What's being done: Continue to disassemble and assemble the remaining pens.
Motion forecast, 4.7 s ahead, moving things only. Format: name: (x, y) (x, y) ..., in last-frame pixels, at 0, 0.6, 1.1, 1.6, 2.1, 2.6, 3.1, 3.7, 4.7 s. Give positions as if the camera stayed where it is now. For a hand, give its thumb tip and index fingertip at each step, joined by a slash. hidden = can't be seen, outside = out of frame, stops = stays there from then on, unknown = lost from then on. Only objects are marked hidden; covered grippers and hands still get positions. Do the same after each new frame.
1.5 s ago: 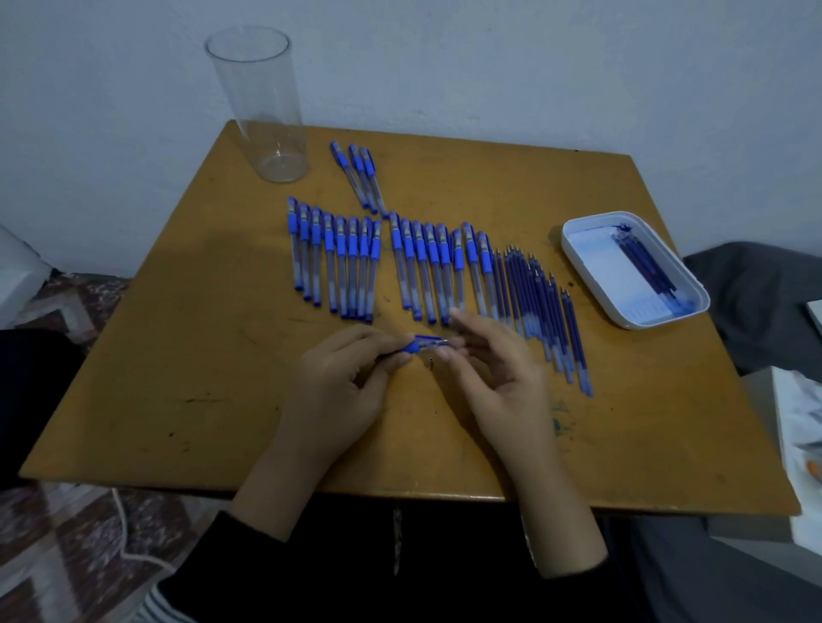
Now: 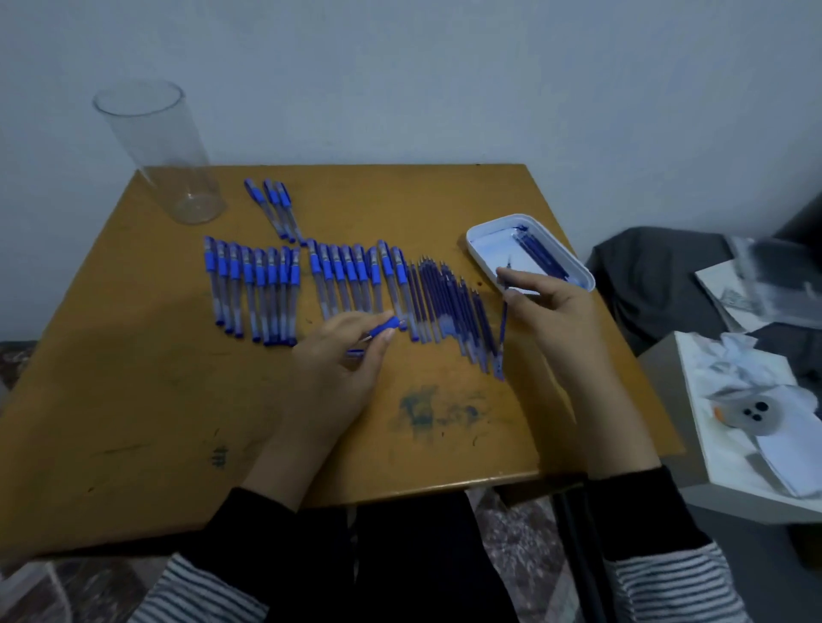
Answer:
clear pen barrel with blue grip: (366, 338) (376, 337) (440, 319) (456, 317) (455, 315) (452, 314) (451, 316) stops
blue ink refill: (503, 321) (491, 347) (496, 335) stops
blue ink refill: hidden hidden hidden (527, 257) (522, 263) (525, 252) (519, 260) (529, 259) (493, 295)
left hand: (387, 331)/(385, 309) (396, 330)/(393, 309) (453, 317)/(450, 287) (470, 315)/(467, 287) (464, 316)/(460, 287) (461, 311)/(458, 285) (464, 314)/(461, 287) (464, 314)/(459, 287) (468, 316)/(465, 292)
right hand: (512, 291)/(502, 268) (474, 300)/(470, 287) (543, 265)/(538, 252) (550, 267)/(538, 256) (535, 275)/(520, 269) (525, 254)/(523, 234) (521, 257)/(523, 245) (530, 264)/(533, 251) (508, 294)/(516, 273)

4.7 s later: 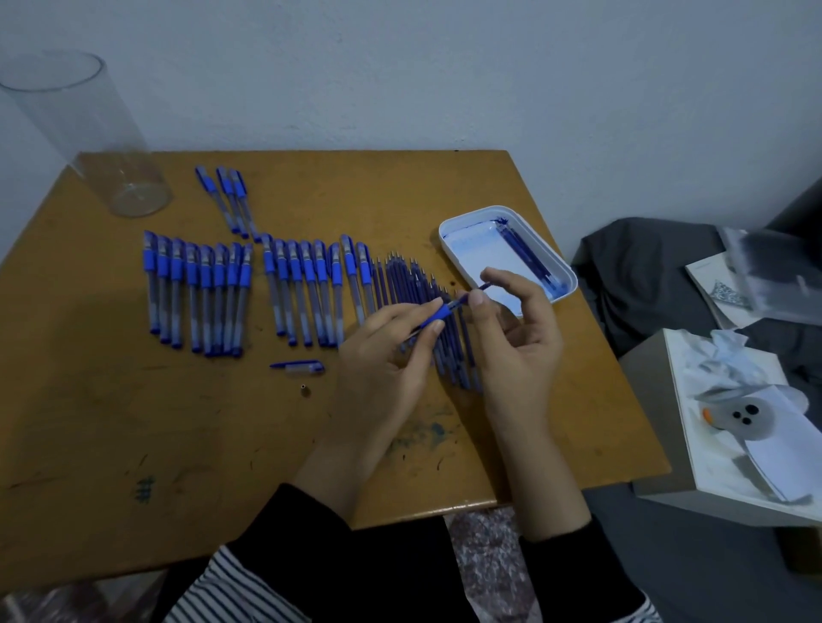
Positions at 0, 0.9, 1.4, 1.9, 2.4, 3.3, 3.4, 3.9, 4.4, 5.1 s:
clear pen barrel with blue grip: (417, 329) (268, 357) (232, 386) (230, 391) (230, 389) (236, 396) (236, 394) (237, 396) (244, 398) (228, 387)
small metal pen nose cone: (304, 389) (304, 389) (306, 387) (306, 375) (285, 355) (273, 370) (278, 367) (279, 369) (288, 375) (276, 362)
blue ink refill: (460, 301) (307, 328) (275, 361) (273, 364) (270, 363) hidden hidden hidden hidden hidden
left hand: (432, 324)/(429, 296) (287, 353)/(281, 322) (246, 387)/(243, 353) (247, 390)/(244, 359) (243, 390)/(241, 356) (248, 394)/(249, 363) (246, 393)/(246, 361) (248, 394)/(248, 364) (251, 397)/(251, 371) (236, 385)/(238, 362)
right hand: (476, 300)/(485, 276) (350, 359)/(350, 333) (299, 396)/(301, 378) (309, 381)/(305, 368) (297, 362)/(290, 349) (270, 368)/(270, 360) (275, 373)/(265, 353) (271, 373)/(265, 345) (287, 373)/(278, 371) (316, 371)/(310, 351)

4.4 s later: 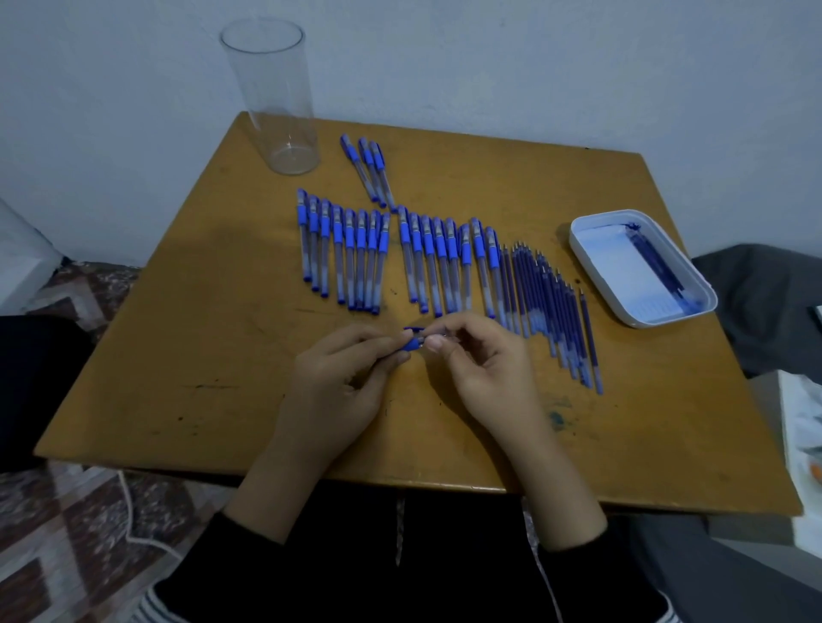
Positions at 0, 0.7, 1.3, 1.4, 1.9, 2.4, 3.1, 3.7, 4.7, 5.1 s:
clear pen barrel with blue grip: (390, 352) (375, 340) (379, 343) (381, 343) (371, 339) (369, 324) (284, 233) (295, 249) (279, 251) (279, 251)
clear pen cap with blue clip: (416, 330) (429, 333) (430, 321) (422, 325) (417, 313) (414, 297) (297, 192) (298, 214) (275, 212) (275, 212)
small metal pen nose cone: (428, 339) (416, 326) (417, 328) (419, 328) hidden hidden hidden hidden hidden hidden
left hand: (396, 352)/(400, 329) (382, 339)/(386, 319) (384, 345)/(389, 319) (384, 345)/(389, 317) (368, 335)/(377, 310) (379, 318)/(377, 293) (255, 214)/(246, 189) (264, 220)/(250, 190) (268, 218)/(260, 189) (336, 218)/(324, 185)
right hand: (428, 337)/(423, 334) (445, 341)/(443, 322) (459, 322)/(450, 306) (447, 323)/(438, 309) (424, 322)/(434, 313) (421, 305)/(423, 290) (288, 171)/(297, 180) (281, 191)/(285, 192) (356, 161)/(349, 156) (383, 179)/(381, 169)

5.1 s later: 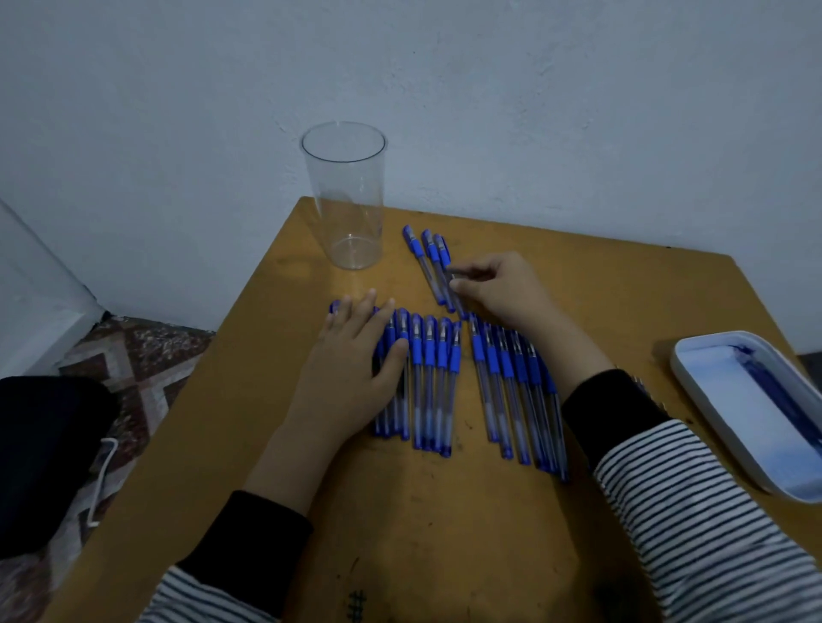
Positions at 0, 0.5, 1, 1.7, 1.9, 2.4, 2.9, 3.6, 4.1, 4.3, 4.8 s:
clear pen barrel with blue grip: (452, 280) (461, 281) (460, 308) (501, 438) (500, 494) (502, 508) (497, 510) (477, 505) (473, 494) (472, 492) (494, 516)
clear pen cap with blue clip: (441, 245) (445, 246) (435, 248) (532, 392) (546, 454) (552, 473) (556, 475) (556, 497) (529, 510) (527, 511) (536, 521)
small metal pen nose cone: hidden hidden hidden hidden hidden hidden hidden (538, 474) (532, 483) (529, 481) (553, 519)
left hand: (406, 333)/(392, 289) (402, 339)/(387, 293) (414, 318)/(410, 275) (510, 441)/(514, 382) (510, 496)/(522, 451) (533, 511)/(537, 475) (520, 507)/(539, 468) (499, 500)/(507, 448) (487, 490)/(497, 457) (483, 491)/(494, 458) (501, 518)/(515, 487)
right hand: (452, 280)/(448, 267) (455, 287)/(453, 271) (471, 328)/(466, 302) (582, 451)/(598, 399) (551, 479)/(562, 432) (544, 484)/(565, 477) (555, 479)/(577, 483) (565, 498)/(563, 478) (539, 509)/(542, 485) (539, 509)/(546, 480) (557, 516)/(550, 494)

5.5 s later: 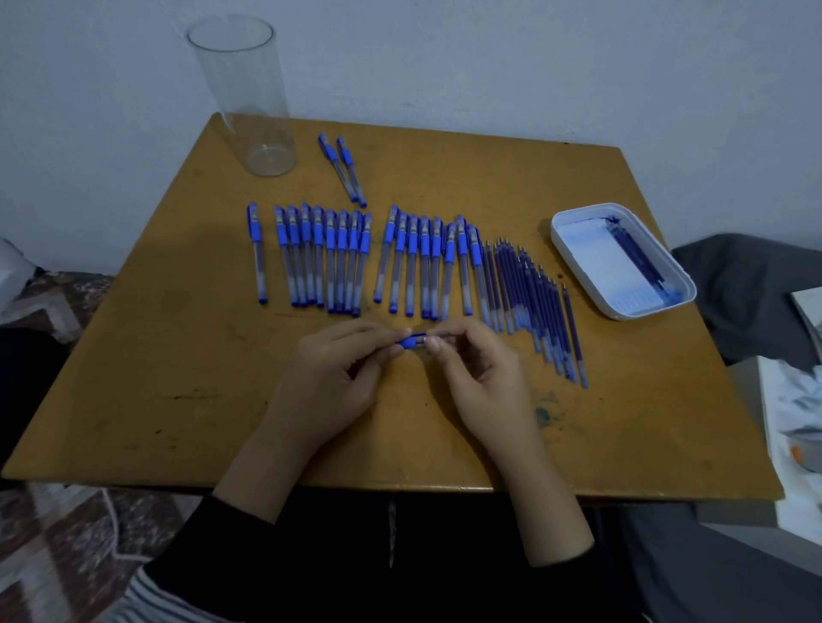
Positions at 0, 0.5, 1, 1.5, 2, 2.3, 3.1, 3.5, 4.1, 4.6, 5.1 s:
clear pen barrel with blue grip: (388, 348) (387, 348) (368, 333) (372, 337) (382, 343) (381, 338) (388, 276) (393, 272) (404, 270) (519, 309) (533, 328)
blue ink refill: hidden hidden (412, 318) (416, 322) (428, 334) (436, 324) (516, 256) (493, 285) hidden hidden hidden
left hand: (396, 346)/(405, 325) (396, 345)/(405, 324) (378, 331)/(386, 306) (381, 337)/(388, 313) (389, 343)/(398, 321) (386, 337)/(394, 314) (399, 271)/(406, 247) (405, 268)/(410, 246) (415, 265)/(418, 241) (538, 310)/(540, 278) (553, 324)/(547, 296)
right hand: (429, 340)/(426, 333) (429, 345)/(427, 333) (439, 349)/(430, 341) (428, 360)/(423, 343) (434, 344)/(438, 311) (461, 326)/(455, 315) (558, 227)/(553, 224) (500, 242)/(491, 242) (545, 231)/(529, 244) (668, 263)/(652, 248) (649, 280)/(636, 260)

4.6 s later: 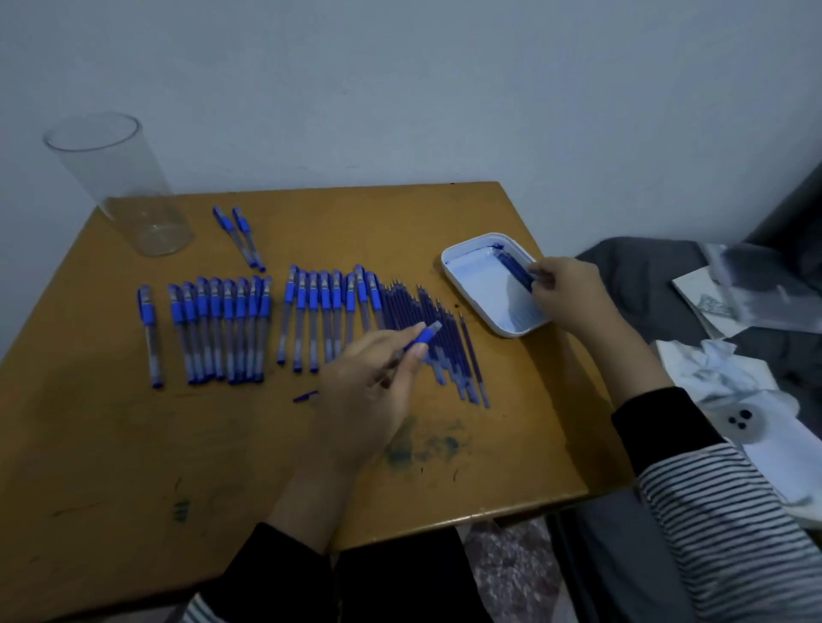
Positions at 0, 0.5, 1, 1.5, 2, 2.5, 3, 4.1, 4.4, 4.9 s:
clear pen barrel with blue grip: (405, 349) (425, 363) (424, 363) (422, 363) (427, 367) (429, 368) (424, 363) (335, 368) (275, 386) (256, 413)
blue ink refill: hidden (513, 281) (510, 284) (488, 297) (495, 311) (508, 300) (476, 318) (371, 333) (313, 353) (295, 378)
left hand: (421, 347)/(419, 317) (440, 356)/(433, 331) (437, 358)/(437, 332) (437, 355)/(436, 332) (439, 363)/(437, 334) (439, 365)/(434, 338) (435, 364)/(424, 335) (351, 360)/(344, 334) (291, 382)/(281, 351) (273, 406)/(263, 380)
right hand: (543, 279)/(530, 267) (533, 296)/(521, 280) (528, 292)/(509, 283) (492, 312)/(483, 283) (486, 317)/(496, 303) (487, 316)/(501, 304) (474, 327)/(479, 304) (419, 351)/(410, 332) (350, 394)/(343, 375) (333, 412)/(325, 400)

